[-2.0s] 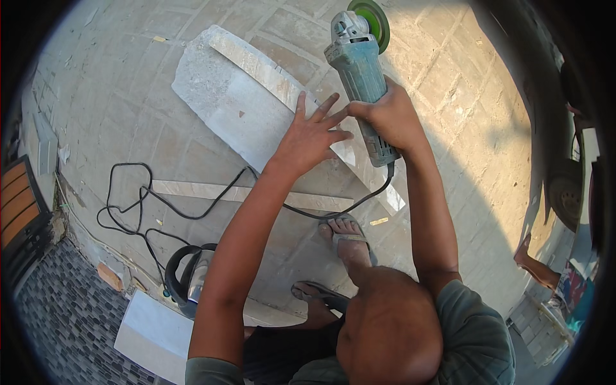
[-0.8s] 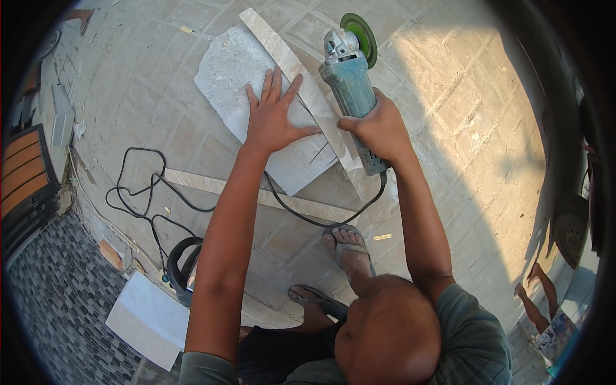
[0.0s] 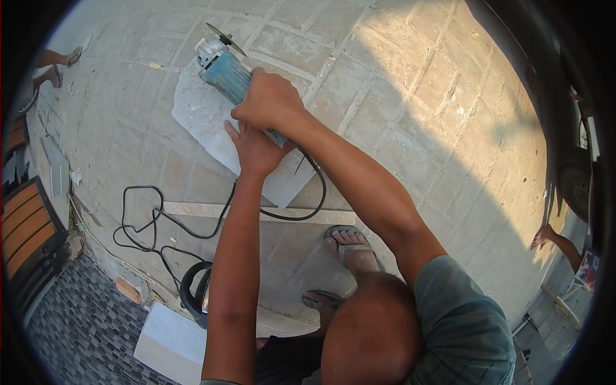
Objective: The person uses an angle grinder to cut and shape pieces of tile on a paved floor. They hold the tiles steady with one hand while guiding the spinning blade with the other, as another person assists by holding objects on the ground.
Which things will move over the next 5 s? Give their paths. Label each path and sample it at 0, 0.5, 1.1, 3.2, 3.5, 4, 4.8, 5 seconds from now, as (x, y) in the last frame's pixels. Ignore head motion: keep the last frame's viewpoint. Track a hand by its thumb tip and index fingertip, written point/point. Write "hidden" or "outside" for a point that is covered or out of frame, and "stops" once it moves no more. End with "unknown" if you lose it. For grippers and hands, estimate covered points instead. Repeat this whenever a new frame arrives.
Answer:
teal angle grinder with green disc: (232, 79) (221, 78) (219, 76) (219, 77) (218, 78) (221, 79) stops
long narrow beige tile strip: (294, 112) (310, 123) hidden (202, 47) stops
right hand: (239, 113)/(258, 90) (230, 112)/(245, 92) (228, 108)/(244, 90) (231, 109)/(242, 98) (232, 110)/(242, 100) (233, 110)/(246, 102) (237, 112)/(249, 103) (238, 112)/(250, 104)

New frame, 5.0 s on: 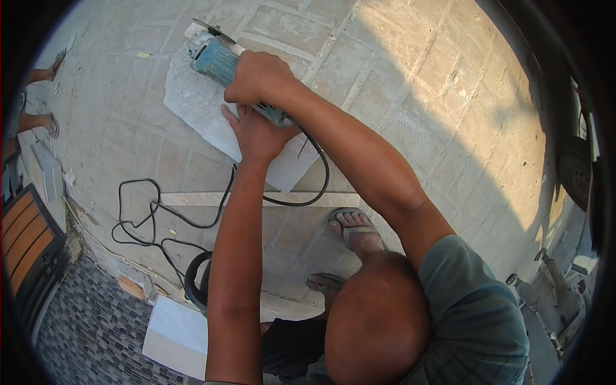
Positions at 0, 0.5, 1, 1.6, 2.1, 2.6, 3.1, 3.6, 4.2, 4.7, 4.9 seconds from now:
teal angle grinder with green disc: (220, 63) (221, 64) (224, 66) (227, 67) (229, 69) (231, 71) (234, 71) (236, 73) (238, 76) stops
left hand: (303, 125)/(261, 82) (303, 125)/(261, 83) (303, 125)/(263, 84) (304, 125)/(270, 86) (302, 122)/(270, 86) (300, 122)/(269, 88) (298, 118)/(268, 87) (296, 121)/(268, 86) (296, 122)/(272, 88) (294, 122)/(273, 88) (289, 118)/(272, 89)
right hand: (237, 95)/(249, 86) (240, 99)/(250, 89) (241, 101)/(253, 89) (243, 101)/(257, 91) (245, 105)/(257, 93) (248, 105)/(261, 93) (247, 106)/(265, 91) (253, 106)/(266, 93) (253, 108)/(271, 95) stops

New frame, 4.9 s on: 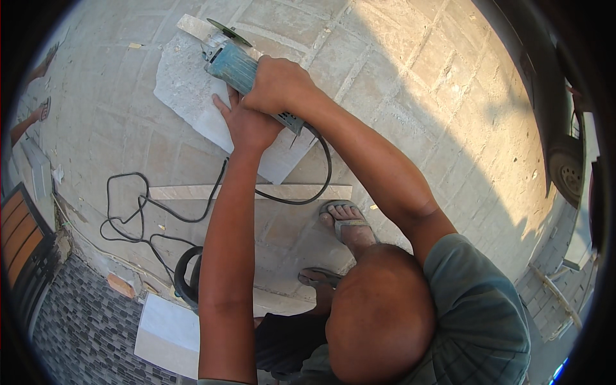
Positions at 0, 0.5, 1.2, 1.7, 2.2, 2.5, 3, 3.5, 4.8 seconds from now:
teal angle grinder with green disc: (237, 67) (235, 66) (241, 69) (242, 71) (245, 73) (246, 74) (252, 76) (353, 74) (333, 74)
long narrow beige tile strip: (193, 26) (192, 26) (197, 27) (197, 28) (199, 28) (198, 28) (201, 29) (279, 82) (257, 73)
left hand: (282, 109)/(266, 80) (287, 116)/(266, 80) (281, 109)/(266, 82) (279, 108)/(266, 81) (277, 112)/(266, 80) (275, 111)/(266, 81) (287, 113)/(263, 74) (301, 113)/(248, 67) (282, 103)/(238, 74)
right hand: (246, 101)/(267, 87) (249, 100)/(267, 83) (254, 103)/(274, 85) (259, 104)/(276, 86) (262, 108)/(279, 89) (263, 109)/(280, 89) (266, 113)/(284, 91) (343, 103)/(361, 82) (331, 109)/(352, 80)

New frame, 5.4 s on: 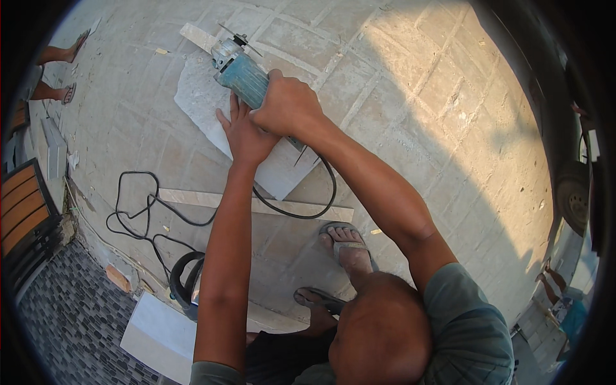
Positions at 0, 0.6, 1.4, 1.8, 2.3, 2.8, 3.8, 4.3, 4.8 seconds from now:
teal angle grinder with green disc: (246, 82) (233, 77) (229, 77) (228, 76) (229, 76) (230, 77) (230, 79) stops
right hand: (259, 114)/(276, 93) (238, 109)/(259, 90) (238, 107)/(257, 90) (238, 109)/(258, 91) (237, 108)/(258, 95) (237, 109)/(258, 95) (246, 109)/(257, 98) (248, 110)/(259, 99) (247, 111)/(262, 99)

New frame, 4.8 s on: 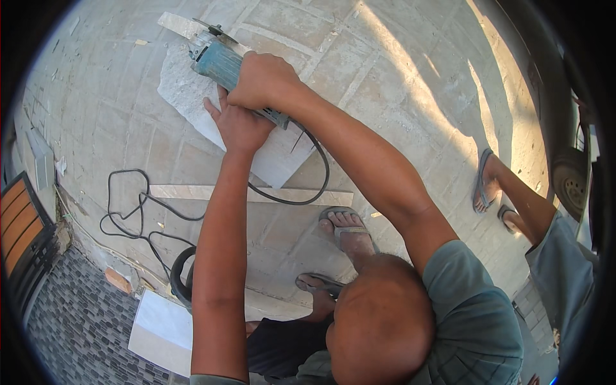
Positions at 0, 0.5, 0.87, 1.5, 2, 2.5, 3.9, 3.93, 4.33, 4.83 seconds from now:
teal angle grinder with green disc: (221, 65) (225, 67) (227, 69) (230, 72) (232, 73) (237, 75) (246, 81) (246, 81) (250, 84) (252, 85)
long narrow beige tile strip: (179, 25) (181, 25) (180, 26) (182, 27) (184, 28) (186, 28) (191, 30) (191, 30) (194, 32) (197, 34)
right hand: (237, 98)/(252, 84) (242, 99)/(256, 82) (245, 101)/(259, 84) (248, 101)/(263, 83) (251, 106)/(265, 87) (256, 108)/(268, 90) (265, 114)/(279, 90) (265, 114)/(279, 90) (268, 117)/(283, 93) (269, 119)/(285, 95)

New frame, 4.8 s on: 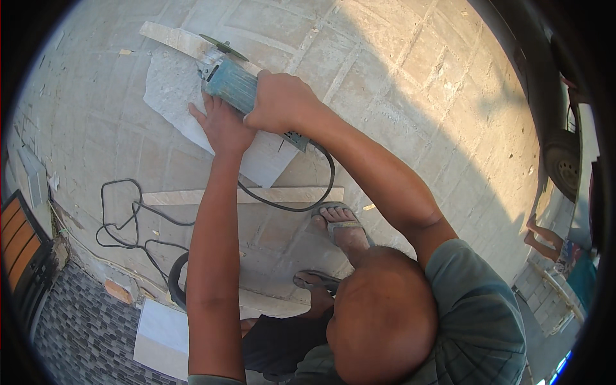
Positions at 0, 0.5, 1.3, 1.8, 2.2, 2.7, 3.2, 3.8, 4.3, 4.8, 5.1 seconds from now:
teal angle grinder with green disc: (236, 87) (240, 90) (249, 93) (353, 65) (355, 58) (334, 66) (276, 70) (200, 69) (194, 66) stops
long narrow beige tile strip: (180, 39) (182, 41) (184, 41) (248, 70) (246, 69) (222, 63) (213, 57) (146, 30) stops
left hand: (256, 110)/(230, 82) (256, 111)/(229, 80) (253, 108)/(229, 79) (343, 150)/(332, 99) (353, 155)/(347, 125) (316, 115)/(292, 75) (277, 108)/(229, 75) (264, 116)/(244, 86) (269, 114)/(236, 82) (274, 114)/(237, 80) (275, 114)/(236, 80)
right hand: (255, 119)/(270, 94) (262, 121)/(272, 99) (261, 128)/(281, 98) (341, 94)/(359, 77) (344, 90)/(362, 73) (327, 103)/(347, 77) (277, 109)/(298, 71) (213, 102)/(233, 74) (208, 98)/(227, 78) (214, 97)/(224, 83) (215, 98)/(225, 85)

